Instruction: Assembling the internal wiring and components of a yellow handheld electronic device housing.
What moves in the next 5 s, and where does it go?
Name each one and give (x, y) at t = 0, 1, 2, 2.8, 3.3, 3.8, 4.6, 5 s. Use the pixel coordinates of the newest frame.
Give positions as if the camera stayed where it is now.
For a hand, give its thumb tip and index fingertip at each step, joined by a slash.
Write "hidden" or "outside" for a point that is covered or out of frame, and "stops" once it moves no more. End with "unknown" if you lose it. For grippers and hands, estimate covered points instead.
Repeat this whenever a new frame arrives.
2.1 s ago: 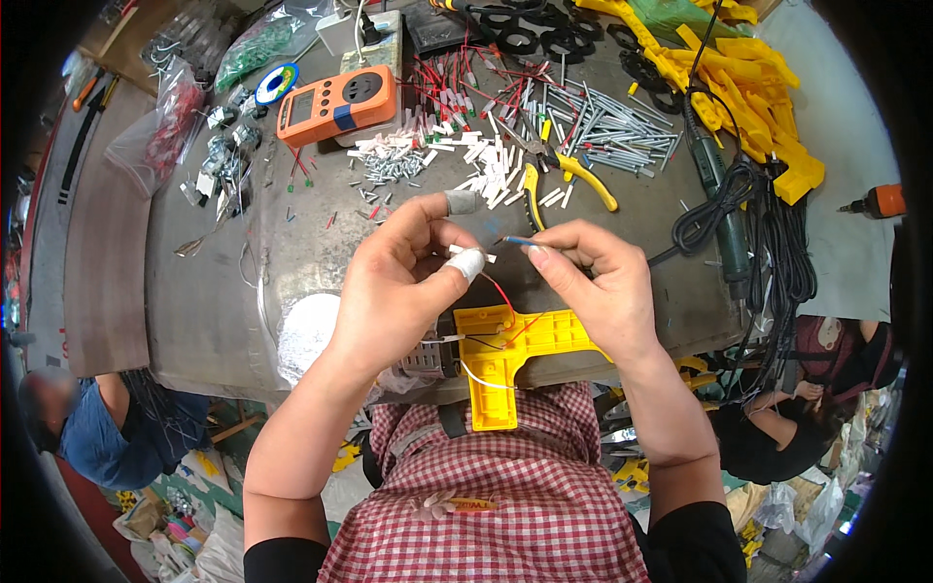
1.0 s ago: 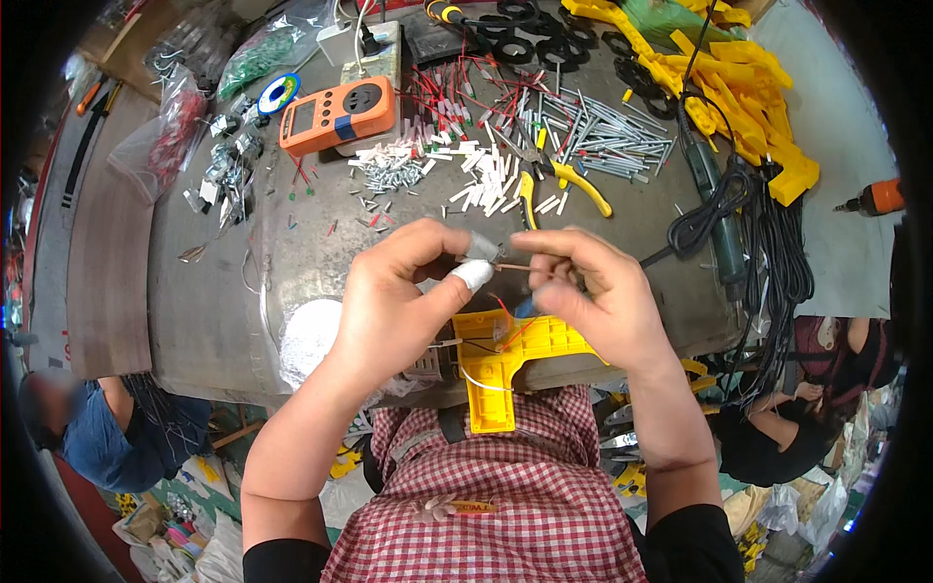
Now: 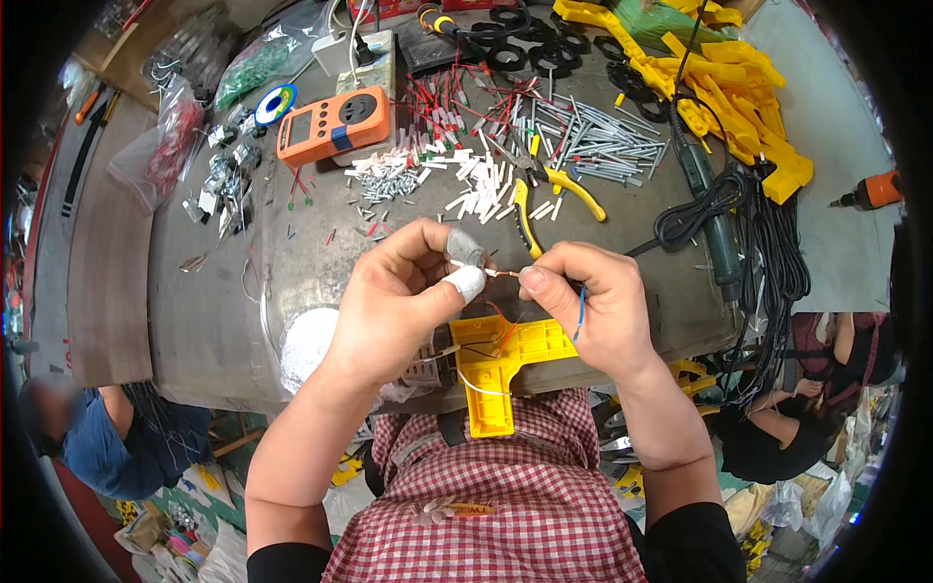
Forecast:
power cord end with blue and brown wires: (582, 303) (573, 312) (568, 308) (573, 305) (562, 306) (571, 308) (560, 309) (578, 297)
white insulating sleeve: (475, 270) (481, 275) hidden (455, 266) (461, 269) (459, 272) (461, 281) (460, 272)
left hand: (475, 281)/(464, 257) (475, 281)/(471, 256) (474, 302)/(482, 275) (474, 283)/(467, 261) (478, 282)/(464, 258) (471, 288)/(465, 257) (475, 299)/(477, 264) (468, 295)/(489, 270)
right hand: (518, 277)/(527, 280) (512, 293)/(522, 280) (518, 283)/(535, 279) (518, 275)/(530, 283) (511, 273)/(530, 279) (514, 277)/(533, 284) (509, 293)/(524, 286) (521, 276)/(533, 280)

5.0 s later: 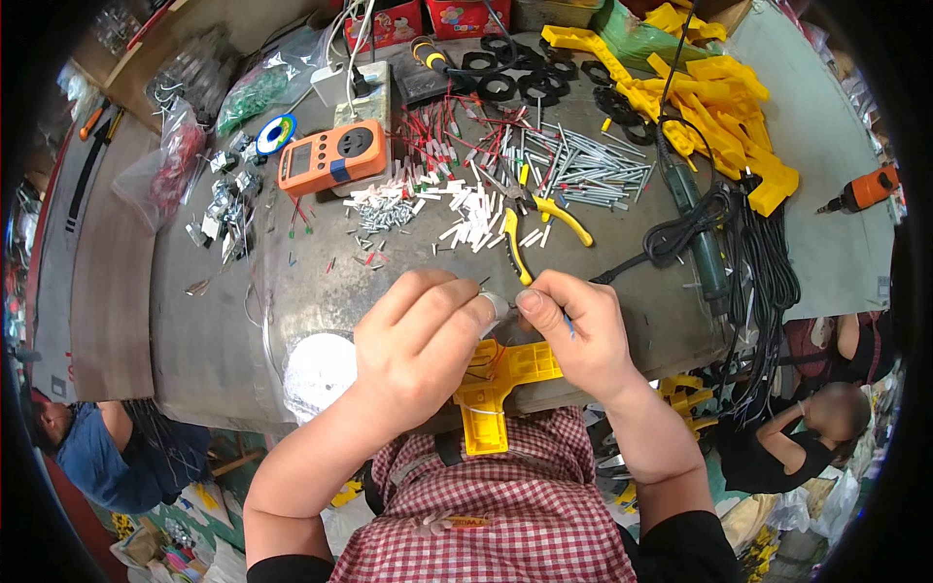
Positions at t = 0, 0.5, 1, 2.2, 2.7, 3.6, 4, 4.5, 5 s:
yellow device housing with wrapped round head: (484, 372) (484, 372) (484, 372) (474, 371) (474, 404) (471, 383) (468, 387) stops
power cord end with blue and brown wires: (566, 321) (569, 325) (540, 318) (537, 351) (485, 384) (504, 342) (501, 354) (474, 337) (516, 367)
left hand: (463, 321)/(482, 298) (468, 302)/(465, 280) (475, 307)/(472, 283) (458, 425)/(464, 406) (436, 360)/(439, 341) (438, 366)/(411, 315) (445, 362)/(438, 339) (460, 370)/(440, 343) (448, 361)/(422, 329)
right hand: (512, 303)/(524, 306) (514, 296)/(527, 305) (499, 301)/(511, 294) (515, 352)/(512, 339) (456, 376)/(477, 374) (478, 337)/(478, 327) (474, 351)/(477, 336) (474, 346)/(479, 341) (469, 353)/(472, 337)

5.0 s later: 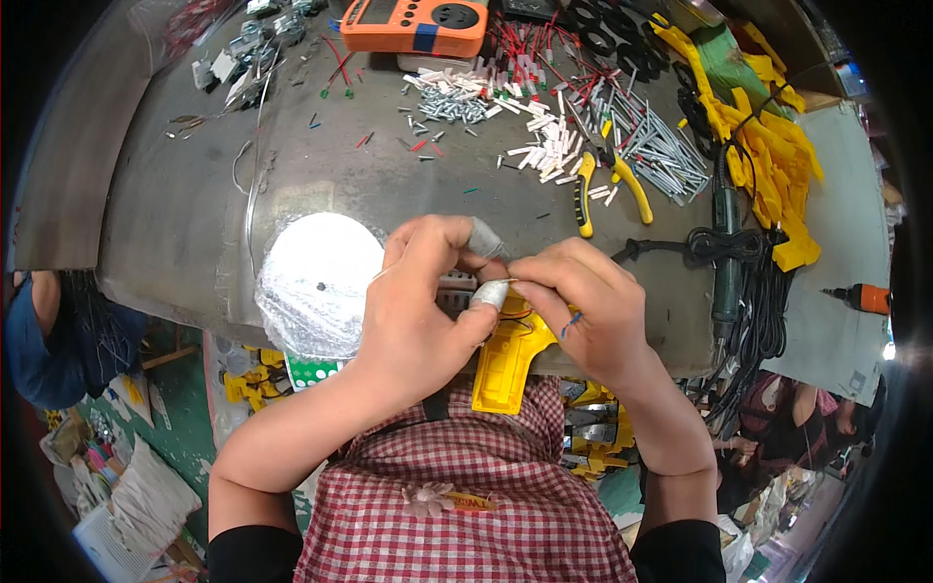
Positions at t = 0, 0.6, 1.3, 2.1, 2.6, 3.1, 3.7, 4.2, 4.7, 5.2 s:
yellow device housing with wrapped round head: (510, 335) (512, 336) (522, 326) (533, 321) (523, 333) (523, 340) (522, 325) (523, 330) (529, 333) (527, 320)
power cord end with blue and brown wires: (571, 321) (569, 277) (562, 286) (554, 298) (531, 279) (524, 275) (530, 278) (536, 278) (539, 275) (534, 268)
left hand: (488, 293)/(476, 245) (489, 290)/(489, 239) (488, 309)/(508, 272) (466, 355)/(493, 317) (497, 277)/(541, 227) (498, 299)/(507, 278) (430, 202)/(460, 177) (501, 278)/(523, 259) (516, 284)/(518, 260) (511, 284)/(507, 244)
right hand: (519, 290)/(528, 272) (512, 291)/(517, 282) (541, 282)/(537, 263) (565, 309)/(561, 295) (535, 299)/(522, 288) (531, 311)/(520, 301) (537, 310)/(535, 300) (534, 305)/(532, 290) (547, 287)/(552, 273) (545, 282)/(554, 269)

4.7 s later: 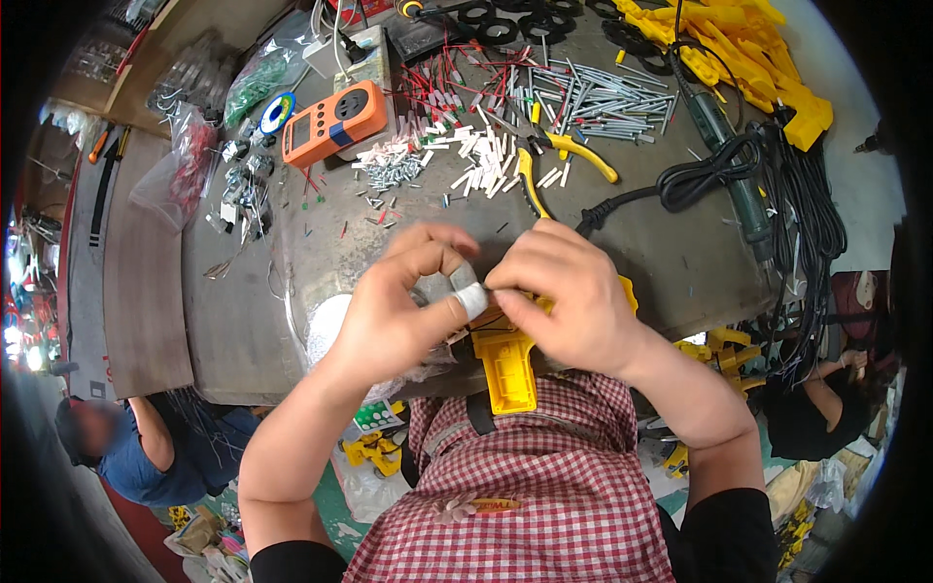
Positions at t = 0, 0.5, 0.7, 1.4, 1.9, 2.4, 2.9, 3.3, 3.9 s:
power cord end with blue and brown wires: (487, 289) (482, 283) (485, 289) (473, 291) (479, 291) (478, 291) (509, 294) hidden hidden
white insulating sleeve: hidden hidden hidden hidden (442, 279) (455, 284) (493, 289) hidden hidden
left hand: (468, 303)/(460, 284) (466, 305)/(454, 272) (459, 295)/(453, 269) (419, 171)/(430, 143) (439, 287)/(442, 268) (454, 296)/(446, 258) (442, 290)/(451, 264) (473, 309)/(480, 284) (219, 229)/(216, 199)
right hand: (500, 295)/(502, 281) (497, 292)/(503, 277) (495, 307)/(505, 294) (493, 302)/(509, 296) (490, 305)/(506, 296) (488, 307)/(506, 298) (502, 310)/(517, 295) (517, 303)/(526, 297) (529, 285)/(519, 249)

